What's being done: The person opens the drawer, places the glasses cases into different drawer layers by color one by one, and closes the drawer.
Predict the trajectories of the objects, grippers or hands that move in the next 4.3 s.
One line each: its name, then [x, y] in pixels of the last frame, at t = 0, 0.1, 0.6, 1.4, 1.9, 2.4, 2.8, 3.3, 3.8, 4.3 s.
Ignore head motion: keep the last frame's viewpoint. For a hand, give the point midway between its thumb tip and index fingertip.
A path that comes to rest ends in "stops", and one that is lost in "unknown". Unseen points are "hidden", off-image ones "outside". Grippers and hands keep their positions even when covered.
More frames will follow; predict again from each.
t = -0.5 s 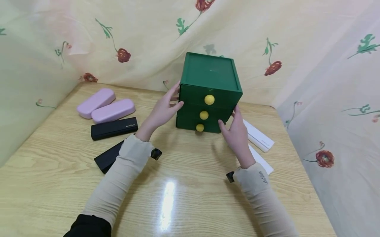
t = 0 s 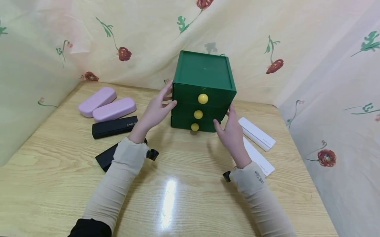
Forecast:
green drawer with yellow knob: [203, 96] [202, 97] [199, 100] [198, 101] stops
right hand: [229, 110] [228, 110] [227, 113] [238, 92] [234, 87] stops

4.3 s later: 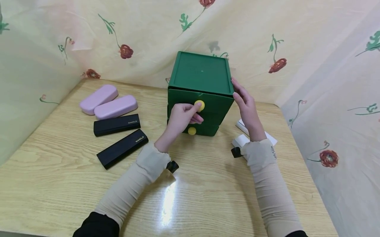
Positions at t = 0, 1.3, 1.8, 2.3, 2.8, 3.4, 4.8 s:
green drawer with yellow knob: [200, 103] [200, 111] [200, 115] [200, 118] [198, 122] [199, 127] [197, 130]
left hand: [207, 108] [206, 121] [206, 126] [207, 129] [205, 135] [205, 142] [201, 144]

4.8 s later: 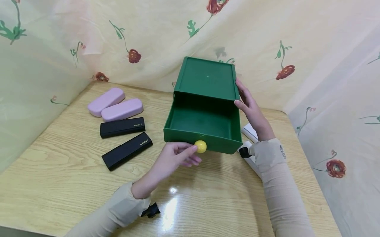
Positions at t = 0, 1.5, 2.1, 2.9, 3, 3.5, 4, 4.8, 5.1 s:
black glasses case: [128, 151] [128, 151] [128, 151] [127, 152] [127, 151] [128, 152] [128, 152] [127, 132] [121, 118]
left hand: [205, 150] [168, 149] [155, 148] [140, 147] [139, 148] [137, 153] [139, 153] [136, 134] [132, 120]

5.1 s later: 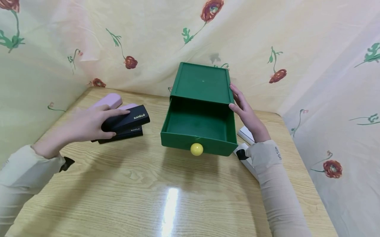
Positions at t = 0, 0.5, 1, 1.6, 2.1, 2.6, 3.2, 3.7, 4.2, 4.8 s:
black glasses case: [118, 122] [121, 101] [150, 97] [181, 97] [201, 108] [200, 116] [197, 123] [196, 123] [198, 121] [200, 117]
left hand: [128, 124] [132, 103] [160, 97] [189, 100] [207, 111] [206, 119] [205, 125] [205, 127] [204, 125] [206, 118]

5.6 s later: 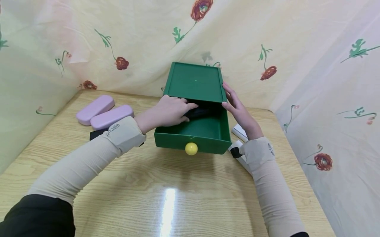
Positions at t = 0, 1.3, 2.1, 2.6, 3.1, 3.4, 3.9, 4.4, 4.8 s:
green drawer with yellow knob: [192, 136] [192, 136] [192, 136] [192, 136] [192, 136] [192, 136] [193, 137] [194, 134] [194, 127]
left hand: [200, 114] [198, 111] [193, 130] [191, 148] [193, 158] [194, 159] [198, 155] [199, 151] [200, 140]

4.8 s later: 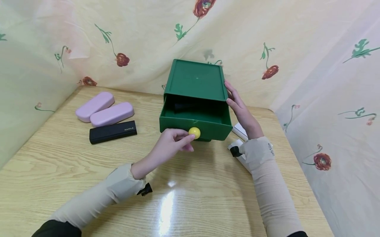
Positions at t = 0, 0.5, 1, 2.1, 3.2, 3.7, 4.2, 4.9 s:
black glasses case: [113, 132] [113, 132] [113, 132] [114, 131] [115, 135] [119, 111] [144, 89] [188, 101]
left hand: [201, 139] [202, 138] [171, 136] [123, 128] [125, 134] [129, 109] [153, 90] [195, 103]

